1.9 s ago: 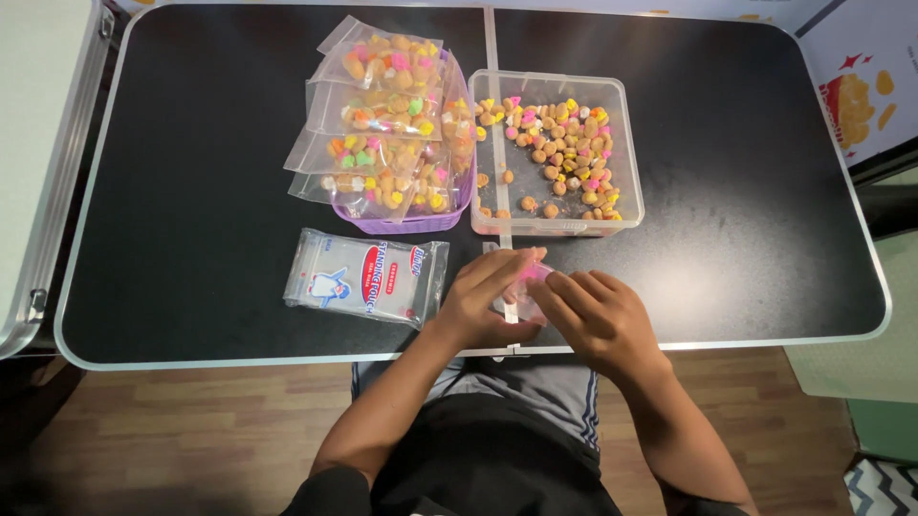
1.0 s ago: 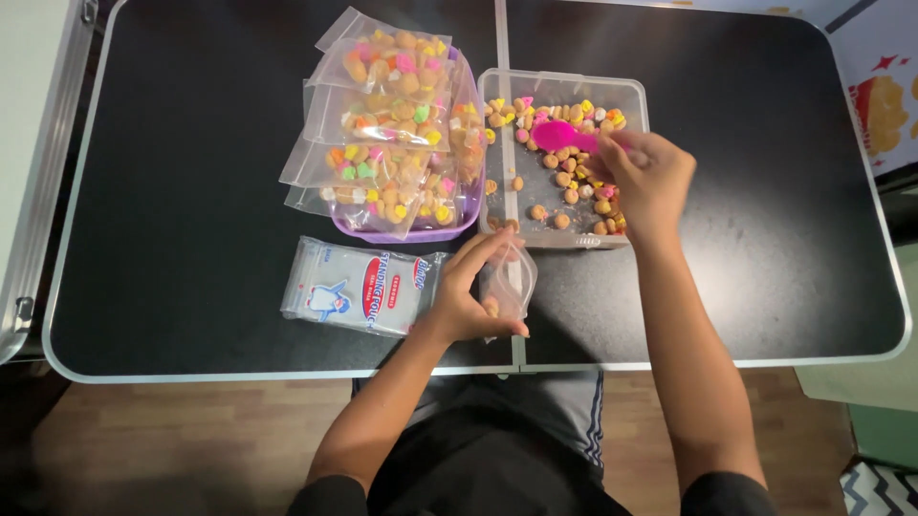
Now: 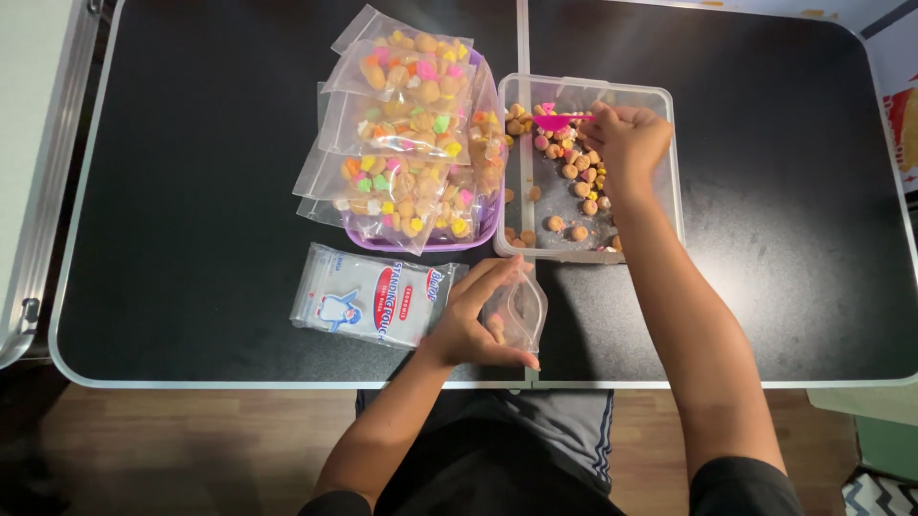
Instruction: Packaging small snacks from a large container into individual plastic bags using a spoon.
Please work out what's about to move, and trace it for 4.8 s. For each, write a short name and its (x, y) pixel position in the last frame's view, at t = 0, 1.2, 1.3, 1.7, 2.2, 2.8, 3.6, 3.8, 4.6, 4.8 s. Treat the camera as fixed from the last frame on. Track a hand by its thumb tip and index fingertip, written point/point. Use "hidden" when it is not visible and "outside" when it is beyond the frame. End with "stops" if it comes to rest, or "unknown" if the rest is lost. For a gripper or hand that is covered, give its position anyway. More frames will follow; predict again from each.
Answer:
pink plastic spoon: (568, 120) (572, 113) (573, 112) (570, 116) (594, 254) (560, 312) (621, 158) (595, 138) (574, 119) (575, 119)
left hand: (543, 368)/(519, 259) (537, 378)/(520, 263) (539, 376)/(519, 265) (545, 369)/(522, 263) (545, 328)/(515, 255) (554, 358)/(519, 263) (546, 356)/(512, 263) (540, 357)/(503, 264) stops
right hand: (600, 99)/(603, 111) (579, 105)/(586, 123) (585, 105)/(594, 115) (602, 109)/(615, 114) (638, 252)/(659, 243) (588, 339)/(579, 341) (637, 161)/(650, 150) (611, 125)/(616, 127) (603, 107)/(615, 117) (606, 102)/(615, 113)

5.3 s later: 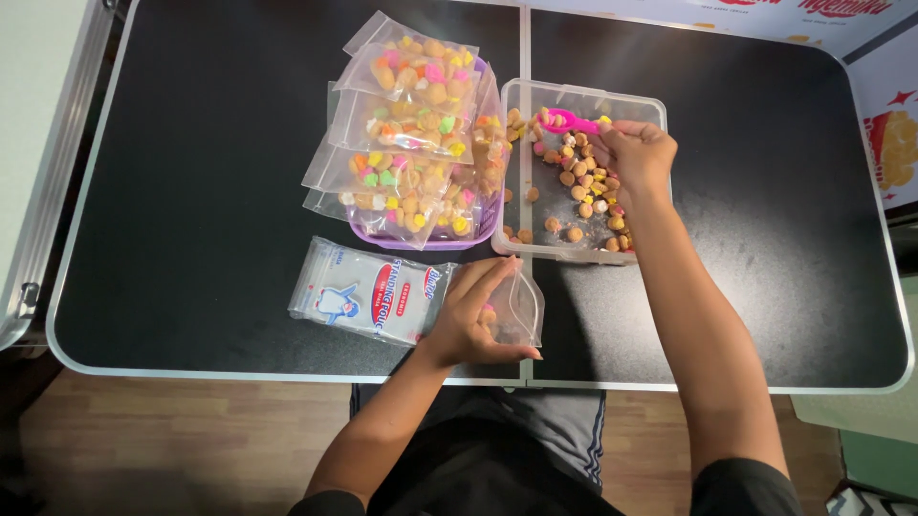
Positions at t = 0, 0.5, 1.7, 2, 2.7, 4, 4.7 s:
pink plastic spoon: (577, 123) (585, 203) (572, 305) (570, 305) (574, 304) (603, 287) (611, 236)
small clear zip bag: (515, 310) (517, 309) (520, 312) (520, 313) (519, 313) (472, 314) (497, 301)
left hand: (543, 359)/(511, 264) (543, 359)/(515, 263) (549, 355)/(520, 267) (548, 357)/(521, 271) (550, 357)/(520, 270) (447, 285)/(496, 250) (507, 360)/(495, 252)
right hand: (606, 122)/(617, 127) (626, 202)/(638, 199) (601, 315)/(609, 297) (601, 315)/(606, 300) (603, 310)/(612, 297) (643, 296)/(662, 292) (638, 240)/(655, 228)

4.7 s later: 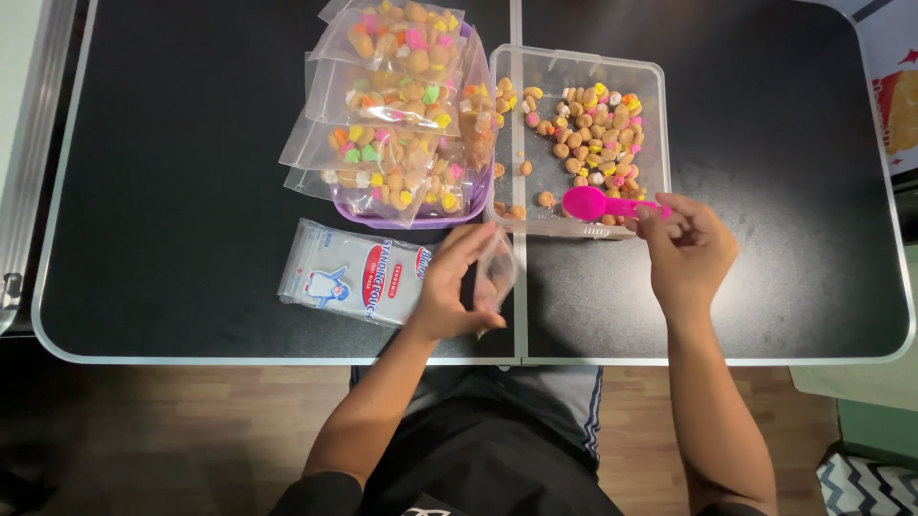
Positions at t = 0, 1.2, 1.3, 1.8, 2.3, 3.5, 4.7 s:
pink plastic spoon: (611, 206) (606, 161) (602, 166) (584, 157) (542, 176) (596, 112) (535, 89)
small clear zip bag: (493, 277) (490, 272) (490, 273) (491, 272) (492, 275) (480, 262) (491, 266)
left hand: (505, 336)/(490, 226) (519, 322)/(487, 227) (519, 322)/(486, 227) (521, 323)/(486, 229) (521, 325)/(487, 231) (463, 315)/(491, 231) (476, 307)/(499, 233)
right hand: (639, 209)/(657, 196) (641, 158)/(641, 148) (636, 160)/(633, 150) (615, 151)/(610, 142) (564, 169)/(566, 159) (617, 119)/(630, 111) (556, 87)/(564, 87)

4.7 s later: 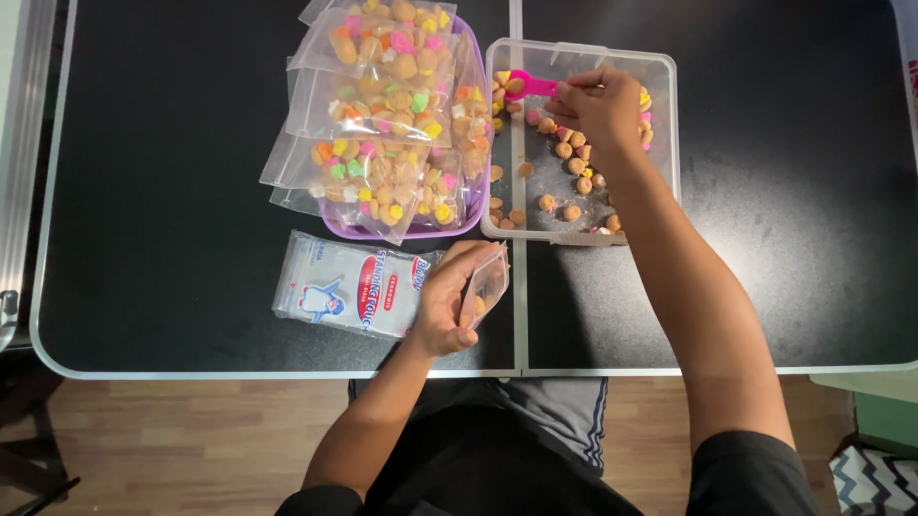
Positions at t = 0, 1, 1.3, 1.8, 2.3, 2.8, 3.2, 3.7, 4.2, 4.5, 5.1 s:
pink plastic spoon: (535, 87) (565, 162) (578, 237) (575, 268) (578, 281) (557, 306) (545, 308) (560, 178) (534, 126) (519, 137) (555, 166)
left hand: (468, 335)/(495, 250) (508, 347)/(491, 244) (516, 343)/(487, 244) (525, 340)/(492, 244) stops
right hand: (557, 85)/(567, 84) (611, 159)/(622, 157) (627, 237)/(639, 228) (612, 280)/(629, 263) (617, 301)/(634, 283) (598, 338)/(585, 333) (592, 341)/(579, 344) (573, 190)/(580, 183) (547, 135)/(557, 125) (537, 141)/(544, 129) (593, 167)/(606, 160)

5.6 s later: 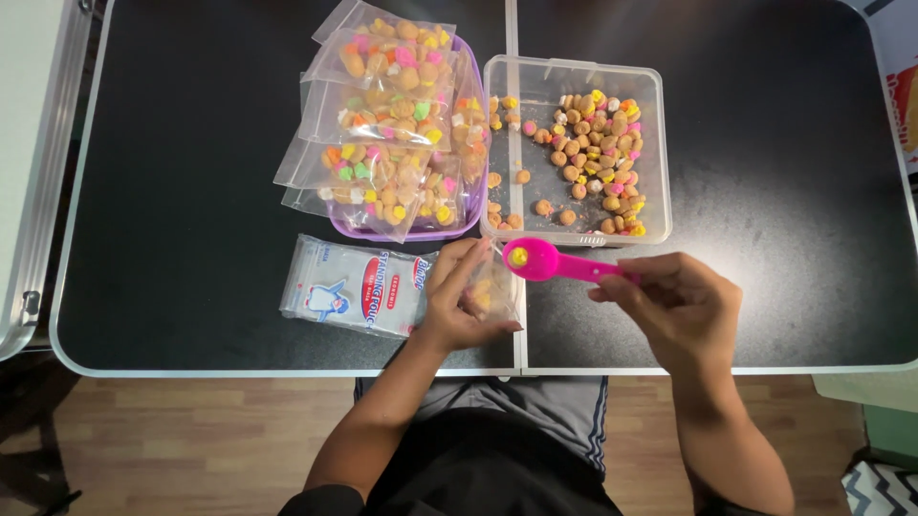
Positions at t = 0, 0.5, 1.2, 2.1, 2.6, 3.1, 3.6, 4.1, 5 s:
pink plastic spoon: (562, 265) (547, 283) (532, 293) (578, 196) (523, 117) (514, 139) (545, 177) (565, 268) (576, 265)
small clear zip bag: (489, 288) (494, 293) (497, 292) (494, 287) (490, 286) (492, 287) (495, 286) (496, 289) (467, 288)
left hand: (525, 329)/(482, 242) (528, 333)/(488, 244) (527, 334)/(491, 245) (528, 331)/(481, 240) (526, 330)/(481, 237) (528, 331)/(483, 240) (530, 331)/(487, 237) (519, 336)/(485, 245) (419, 271)/(483, 229)
right hand: (594, 281)/(614, 264) (579, 306)/(590, 297) (556, 349)/(550, 333) (592, 214)/(605, 213) (529, 123)/(537, 119) (524, 139)/(535, 130) (580, 178)/(594, 175) (593, 290)/(615, 276) (615, 299)/(619, 299)

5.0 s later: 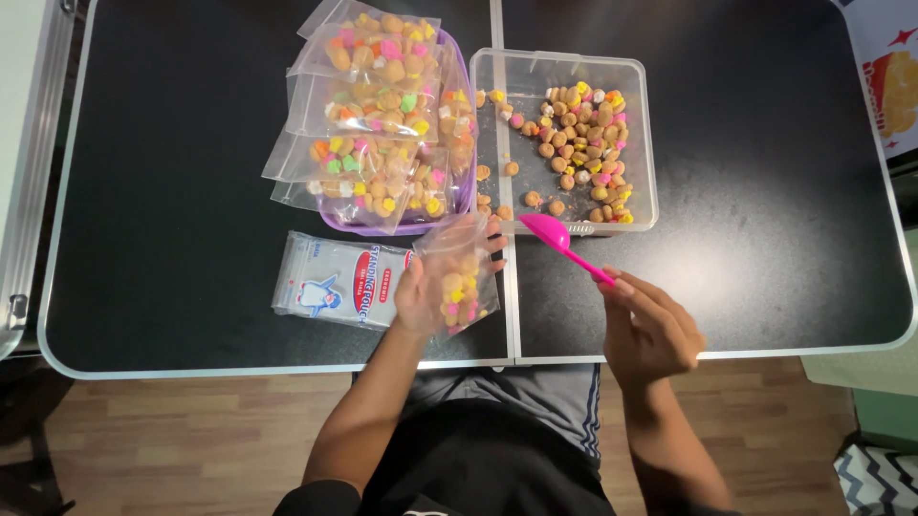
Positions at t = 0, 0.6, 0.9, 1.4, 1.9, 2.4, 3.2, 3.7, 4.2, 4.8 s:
pink plastic spoon: (565, 249) (562, 265) (563, 264) (584, 254) (590, 199) (550, 100) (521, 91) (531, 142) (499, 225) (517, 222)
left hand: (411, 260)/(474, 218) (390, 243)/(463, 210) (389, 252)/(468, 214) (382, 258)/(464, 211) (395, 252)/(467, 214) (412, 272)/(471, 218) (418, 278)/(472, 222) (420, 261)/(484, 221) (411, 254)/(492, 238) (410, 263)/(487, 236)
right hand: (603, 281)/(607, 281) (586, 285)/(589, 294) (587, 286)/(590, 293) (611, 285)/(617, 291) (618, 217)/(626, 227) (574, 94)/(575, 97) (543, 83)/(544, 89) (575, 135)/(587, 132) (542, 237)/(546, 234) (571, 235)/(571, 243)

